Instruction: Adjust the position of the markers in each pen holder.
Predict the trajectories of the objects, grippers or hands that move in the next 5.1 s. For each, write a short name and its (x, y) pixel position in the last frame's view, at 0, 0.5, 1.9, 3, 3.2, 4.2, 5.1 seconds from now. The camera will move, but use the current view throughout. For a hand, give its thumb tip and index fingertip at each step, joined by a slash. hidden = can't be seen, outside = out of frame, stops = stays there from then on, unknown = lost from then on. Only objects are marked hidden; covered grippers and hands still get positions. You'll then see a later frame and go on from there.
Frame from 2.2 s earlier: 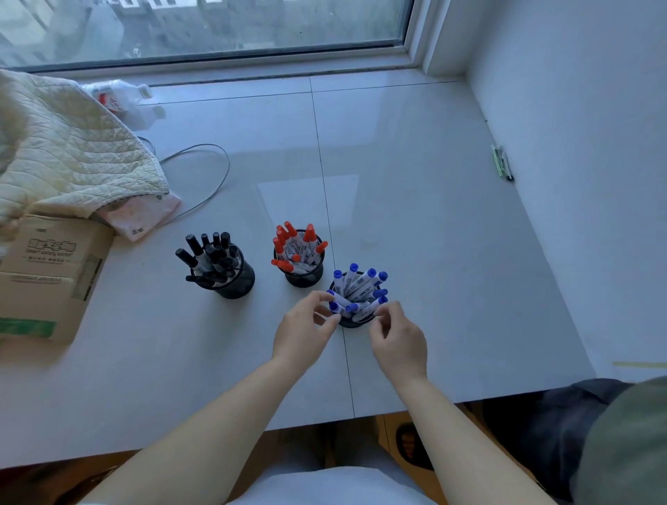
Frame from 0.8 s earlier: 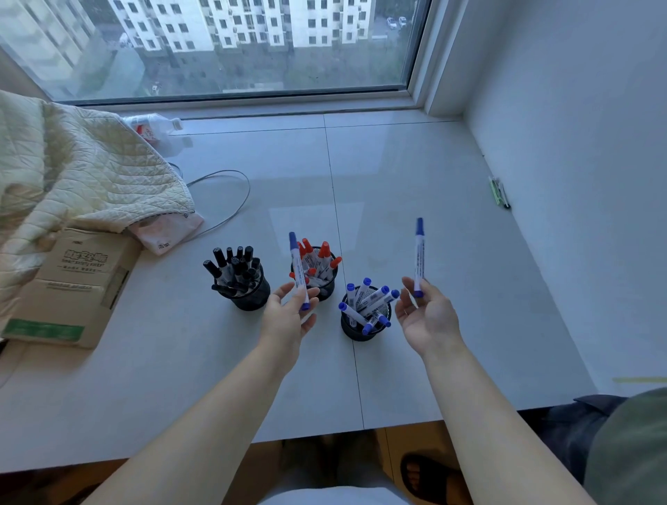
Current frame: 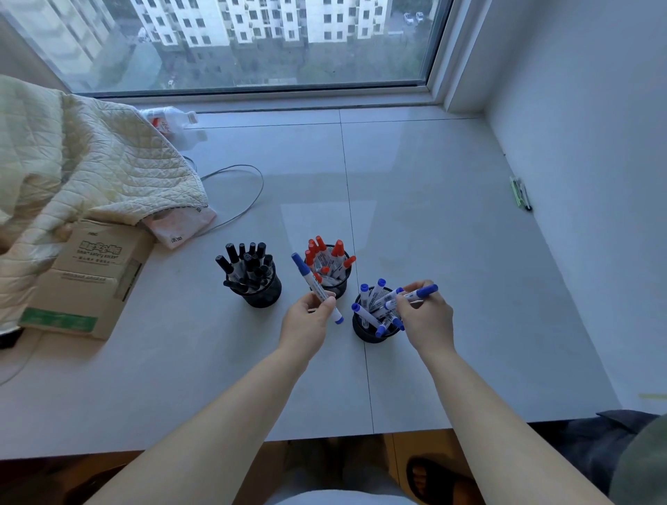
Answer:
blue-capped white marker: (317, 287) (340, 303) (363, 314) hidden hidden hidden hidden
blue-capped white marker: (412, 297) (388, 304) hidden hidden hidden hidden hidden
blue-capped white marker: hidden hidden hidden (355, 294) (340, 294) (309, 274) (312, 288)
blue-capped white marker: hidden hidden hidden (394, 274) (408, 267) (436, 261) (387, 304)
left hand: (331, 292)/(336, 294) (343, 294)/(348, 296) (366, 311)/(359, 318) (349, 269)/(338, 278) (328, 267)/(322, 281) (337, 290)/(336, 282) (326, 286)/(330, 284)
right hand: (400, 293)/(404, 294) (397, 302)/(395, 296) (399, 303)/(400, 299) (396, 255)/(399, 260) (425, 244)/(425, 255) (415, 266)/(410, 268) (395, 290)/(391, 289)

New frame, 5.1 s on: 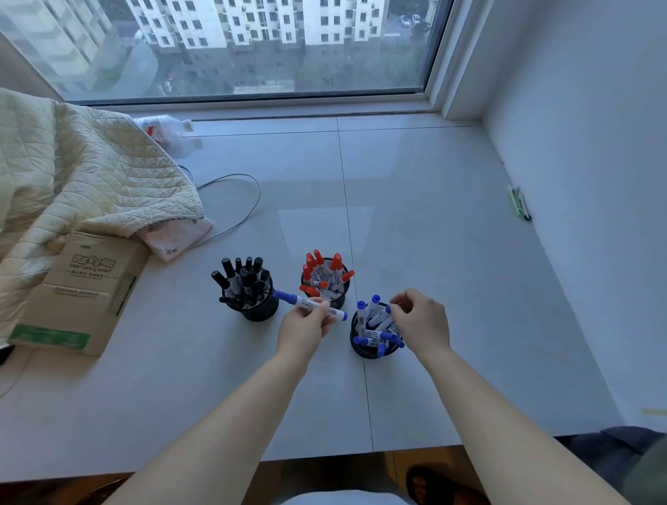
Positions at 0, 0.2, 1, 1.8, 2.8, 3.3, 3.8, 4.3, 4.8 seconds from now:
blue-capped white marker: (310, 305) (316, 308) (357, 315) hidden hidden hidden hidden hidden hidden
blue-capped white marker: hidden hidden hidden hidden (357, 296) (340, 270) (316, 270) (303, 278) (305, 291)
blue-capped white marker: hidden hidden hidden hidden (388, 290) (411, 259) (438, 273) (387, 292) (372, 312)
left hand: (324, 303)/(328, 301) (324, 301)/(332, 303) (360, 308)/(355, 307) (353, 311)/(354, 314) (361, 279)/(351, 278) (315, 273)/(317, 275) (342, 289)/(339, 279) (320, 283)/(324, 284) (311, 284)/(317, 287)
right hand: (394, 306)/(390, 305) (396, 304)/(392, 298) (397, 308)/(393, 304) (398, 313)/(397, 311) (389, 271)/(396, 277) (436, 272)/(429, 274) (406, 280)/(410, 276) (376, 303)/(375, 301) (375, 302)/(370, 299)

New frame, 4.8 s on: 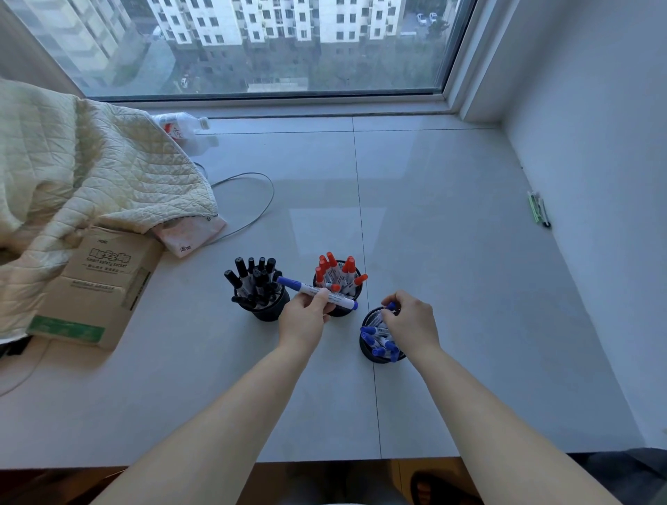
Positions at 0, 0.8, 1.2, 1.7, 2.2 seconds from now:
blue-capped white marker: (318, 294) (367, 313) (381, 323) (384, 326) hidden
blue-capped white marker: (385, 318) (401, 331) (404, 331) (404, 331) hidden
left hand: (324, 288)/(330, 290) (364, 304)/(363, 304) (379, 309)/(378, 315) (379, 314)/(376, 304) (365, 309)/(373, 317)
right hand: (388, 308)/(382, 304) (417, 322)/(415, 320) (409, 340)/(403, 336) (411, 340)/(406, 330) (372, 349)/(403, 312)

